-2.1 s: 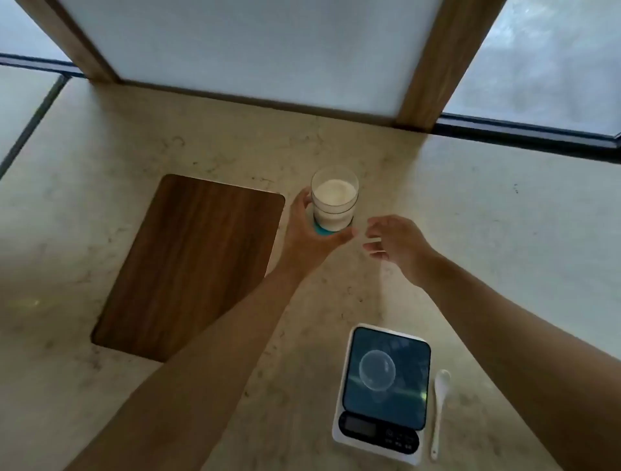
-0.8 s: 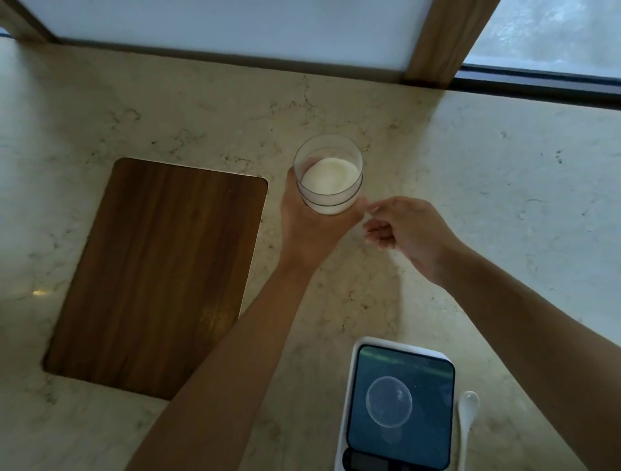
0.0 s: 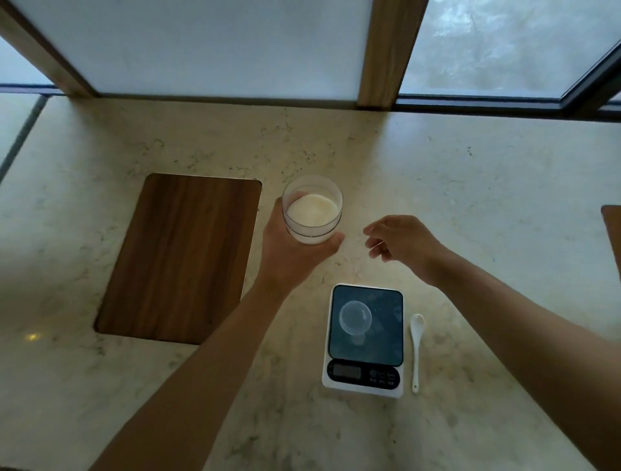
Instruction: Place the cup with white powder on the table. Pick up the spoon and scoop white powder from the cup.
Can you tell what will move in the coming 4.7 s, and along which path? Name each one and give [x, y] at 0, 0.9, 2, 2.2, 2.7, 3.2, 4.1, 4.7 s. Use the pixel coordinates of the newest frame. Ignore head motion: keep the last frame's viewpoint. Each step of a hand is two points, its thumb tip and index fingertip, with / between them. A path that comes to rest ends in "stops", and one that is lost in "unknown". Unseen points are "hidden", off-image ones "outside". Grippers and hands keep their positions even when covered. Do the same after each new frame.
clear cup of white powder with blue base: [312, 212] [310, 320] [313, 355] [317, 353] [302, 351] [303, 353] [314, 354] [316, 358]
white plastic spoon: [416, 350] [416, 350] [429, 346] [416, 334] [336, 345] [334, 346] [338, 352] [340, 351]
left hand: [342, 235]/[305, 195] [341, 348]/[302, 294] [345, 384]/[306, 326] [345, 381]/[311, 327] [329, 374]/[298, 331] [331, 379]/[296, 330] [330, 383]/[304, 331] [340, 388]/[310, 332]
right hand: [370, 232]/[365, 236] [420, 356]/[429, 375] [425, 363]/[433, 382] [417, 344]/[414, 360] [359, 365]/[359, 368] [354, 354]/[362, 370] [355, 349]/[362, 373] [356, 348]/[361, 371]

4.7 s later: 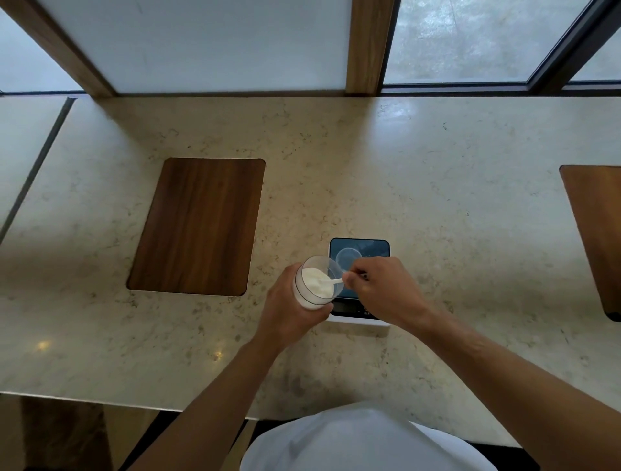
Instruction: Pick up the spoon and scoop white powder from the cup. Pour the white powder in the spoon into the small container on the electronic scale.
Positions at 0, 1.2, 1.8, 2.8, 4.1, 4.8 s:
clear cup of white powder with blue base: [316, 283] [304, 279] [300, 285] stops
white plastic spoon: [337, 281] [364, 255] [371, 264] [369, 261] [369, 259] [365, 251]
left hand: [337, 306]/[311, 264] [326, 301]/[298, 261] [319, 310]/[293, 268] [317, 307]/[290, 266] [318, 309]/[293, 266] [321, 308]/[296, 268]
right hand: [348, 270]/[352, 288] [386, 246]/[382, 262] [388, 260]/[383, 274] [380, 257]/[378, 267] [377, 262]/[381, 267] [382, 246]/[378, 257]

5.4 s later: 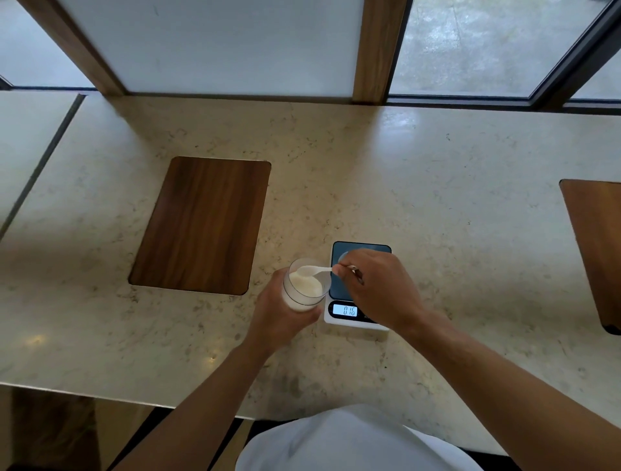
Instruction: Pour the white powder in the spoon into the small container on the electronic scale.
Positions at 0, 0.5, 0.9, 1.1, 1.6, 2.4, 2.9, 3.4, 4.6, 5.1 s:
white plastic spoon: [327, 269] [325, 275] [329, 282] [331, 284] [334, 285] [338, 278] [350, 263] [368, 254] [372, 264] [372, 262]
left hand: [323, 309]/[301, 269] [324, 308]/[302, 269] [325, 310]/[305, 273] [327, 312]/[308, 275] [330, 311]/[311, 275] [332, 305]/[310, 267] [332, 300]/[316, 262] [323, 307]/[302, 265] [322, 308]/[300, 261] [319, 306]/[295, 262]
right hand: [337, 260]/[338, 269] [339, 263]/[339, 276] [339, 272]/[346, 288] [339, 273]/[344, 285] [341, 274]/[345, 286] [353, 266]/[352, 281] [368, 254]/[366, 268] [387, 245]/[384, 260] [387, 256]/[383, 268] [385, 254]/[382, 266]

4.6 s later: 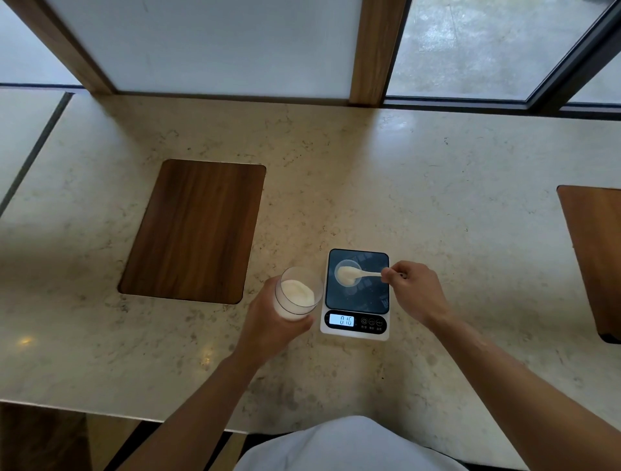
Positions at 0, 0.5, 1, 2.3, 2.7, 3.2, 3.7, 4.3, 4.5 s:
clear cup of white powder with blue base: [297, 294] [296, 292] [298, 292] [300, 293] [304, 294] [307, 294] [308, 279] [311, 269] [313, 259]
white plastic spoon: [370, 274] [370, 271] [370, 268] [367, 274] [371, 276] [376, 277] [382, 265] [384, 261] [380, 246]
left hand: [319, 320]/[296, 272] [316, 318]/[291, 273] [318, 318]/[292, 274] [320, 320]/[295, 276] [323, 320]/[299, 275] [326, 320]/[302, 274] [329, 305]/[301, 262] [334, 292]/[304, 252] [337, 282]/[308, 243]
right hand: [385, 266]/[381, 278] [383, 263]/[380, 275] [380, 264]/[383, 269] [377, 276]/[379, 279] [381, 279]/[385, 280] [386, 279]/[389, 281] [395, 258]/[394, 264] [404, 258]/[395, 270] [394, 254]/[382, 263]

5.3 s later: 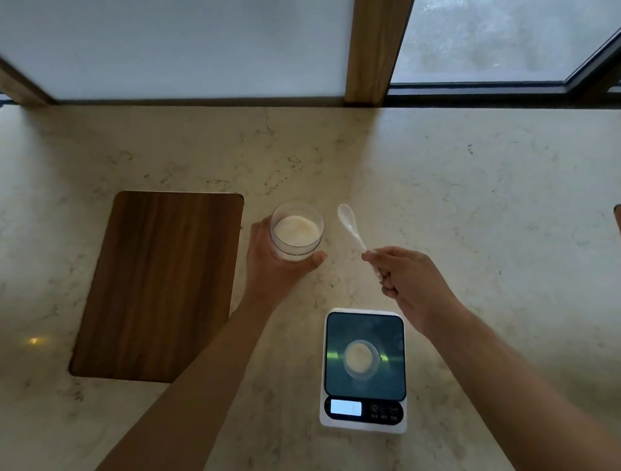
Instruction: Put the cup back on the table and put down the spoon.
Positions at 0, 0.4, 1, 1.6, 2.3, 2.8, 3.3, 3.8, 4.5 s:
clear cup of white powder with blue base: [296, 232] [292, 189] [280, 179] [283, 187] stops
white plastic spoon: [360, 241] [345, 216] [351, 213] [377, 237] [413, 337] [423, 367] [421, 375] [419, 370] [419, 370]
left hand: [326, 254]/[283, 213] [321, 208]/[281, 176] [312, 193]/[275, 167] [305, 216]/[262, 184] [346, 349]/[300, 287] [350, 385]/[312, 324] [344, 393]/[312, 335] [343, 395]/[311, 337] [356, 406]/[316, 345]
right hand: [366, 256]/[362, 262] [350, 225]/[347, 231] [355, 225]/[353, 233] [380, 251]/[379, 260] [418, 347]/[412, 350] [424, 387]/[418, 403] [424, 394]/[418, 409] [420, 388]/[415, 410] [423, 382]/[422, 401]

